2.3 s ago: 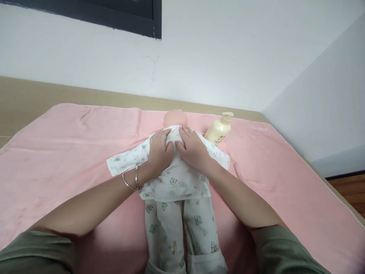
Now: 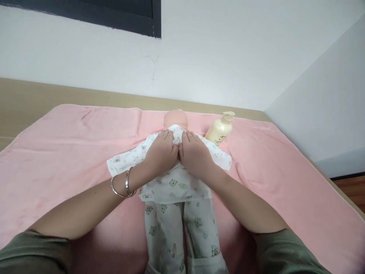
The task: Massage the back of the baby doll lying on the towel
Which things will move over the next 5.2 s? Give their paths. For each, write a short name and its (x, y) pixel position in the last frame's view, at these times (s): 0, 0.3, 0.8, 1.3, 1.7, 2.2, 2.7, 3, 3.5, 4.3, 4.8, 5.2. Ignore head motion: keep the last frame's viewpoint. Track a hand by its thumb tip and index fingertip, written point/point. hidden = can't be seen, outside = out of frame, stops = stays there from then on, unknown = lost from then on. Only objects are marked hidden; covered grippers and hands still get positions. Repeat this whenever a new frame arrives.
left hand: (175, 143)/(177, 140) (174, 141)/(176, 139) (173, 142)/(174, 133) (172, 142)/(174, 133) (173, 142)/(173, 132) (176, 145)/(175, 137) (176, 143)/(175, 144) (175, 142)/(176, 143) (179, 150)/(179, 144) (175, 145)/(179, 140) (172, 139)/(173, 133) (172, 139)/(173, 132)
right hand: (180, 144)/(180, 135) (181, 139)/(178, 133) (180, 146)/(176, 136) (180, 142)/(177, 133) (180, 140)/(177, 134) (181, 137)/(183, 135) (182, 137)/(182, 139) (180, 143)/(180, 141) (184, 136)/(184, 133) (183, 137)/(182, 136) stops

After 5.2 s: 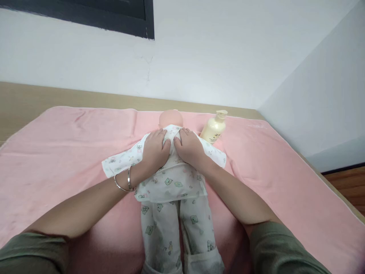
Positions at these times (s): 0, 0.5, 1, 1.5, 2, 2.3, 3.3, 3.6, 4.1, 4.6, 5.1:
left hand: (167, 138)/(168, 132) (167, 138)/(169, 133) (168, 137)/(169, 136) (173, 146)/(174, 135) (170, 142)/(172, 134) (174, 148)/(176, 138) (169, 146)/(172, 144) (167, 136)/(167, 138) (173, 146)/(172, 147) (168, 139)/(169, 132) (168, 139)/(169, 131)
right hand: (176, 136)/(177, 133) (176, 139)/(172, 129) (173, 144)/(170, 134) (176, 136)/(176, 128) (175, 137)/(172, 130) (178, 135)/(177, 131) (177, 136)/(169, 133) (174, 143)/(173, 135) (178, 134)/(177, 133) (175, 139)/(172, 130) (174, 139)/(174, 128)

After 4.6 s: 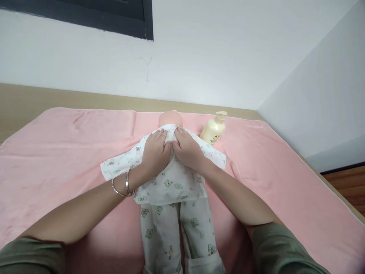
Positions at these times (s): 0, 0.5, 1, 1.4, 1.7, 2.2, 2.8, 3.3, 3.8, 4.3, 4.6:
left hand: (167, 140)/(169, 133) (168, 140)/(169, 132) (169, 142)/(170, 132) (169, 142)/(169, 132) (169, 142)/(169, 131) (169, 141)/(170, 133) (170, 142)/(172, 132) (198, 103)/(212, 109) (204, 98)/(213, 104) (147, 101)/(158, 102) (149, 107)/(162, 104)
right hand: (174, 140)/(171, 131) (174, 140)/(174, 129) (179, 139)/(171, 124) (177, 140)/(171, 126) (177, 140)/(173, 125) (178, 139)/(173, 123) (198, 125)/(190, 107) (249, 99)/(249, 83) (212, 109)/(211, 106) (210, 105)/(208, 115) (211, 110)/(210, 112)

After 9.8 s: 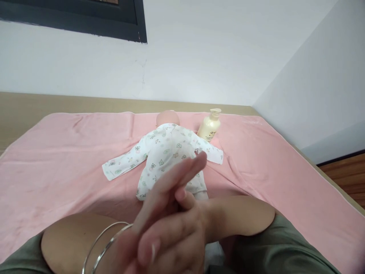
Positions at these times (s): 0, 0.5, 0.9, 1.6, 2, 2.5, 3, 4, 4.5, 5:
right hand: (141, 250)/(115, 218) (162, 170)/(150, 137) (164, 147)/(153, 135) (167, 155)/(162, 141) (172, 140)/(177, 128) (172, 138)/(172, 126) (169, 145)/(164, 133) (173, 139)/(174, 136) (172, 143)/(171, 136) (172, 138)/(173, 131)

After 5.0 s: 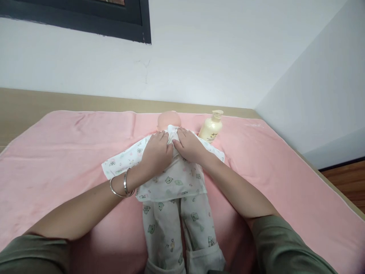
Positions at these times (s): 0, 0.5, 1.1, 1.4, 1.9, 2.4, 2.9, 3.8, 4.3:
left hand: (168, 143)/(172, 140) (168, 141)/(168, 132) (168, 141)/(169, 136) (169, 143)/(170, 140) (168, 141)/(169, 142) (166, 140)/(167, 142) (170, 143)/(170, 145) (167, 140)/(167, 133) (168, 143)/(170, 141)

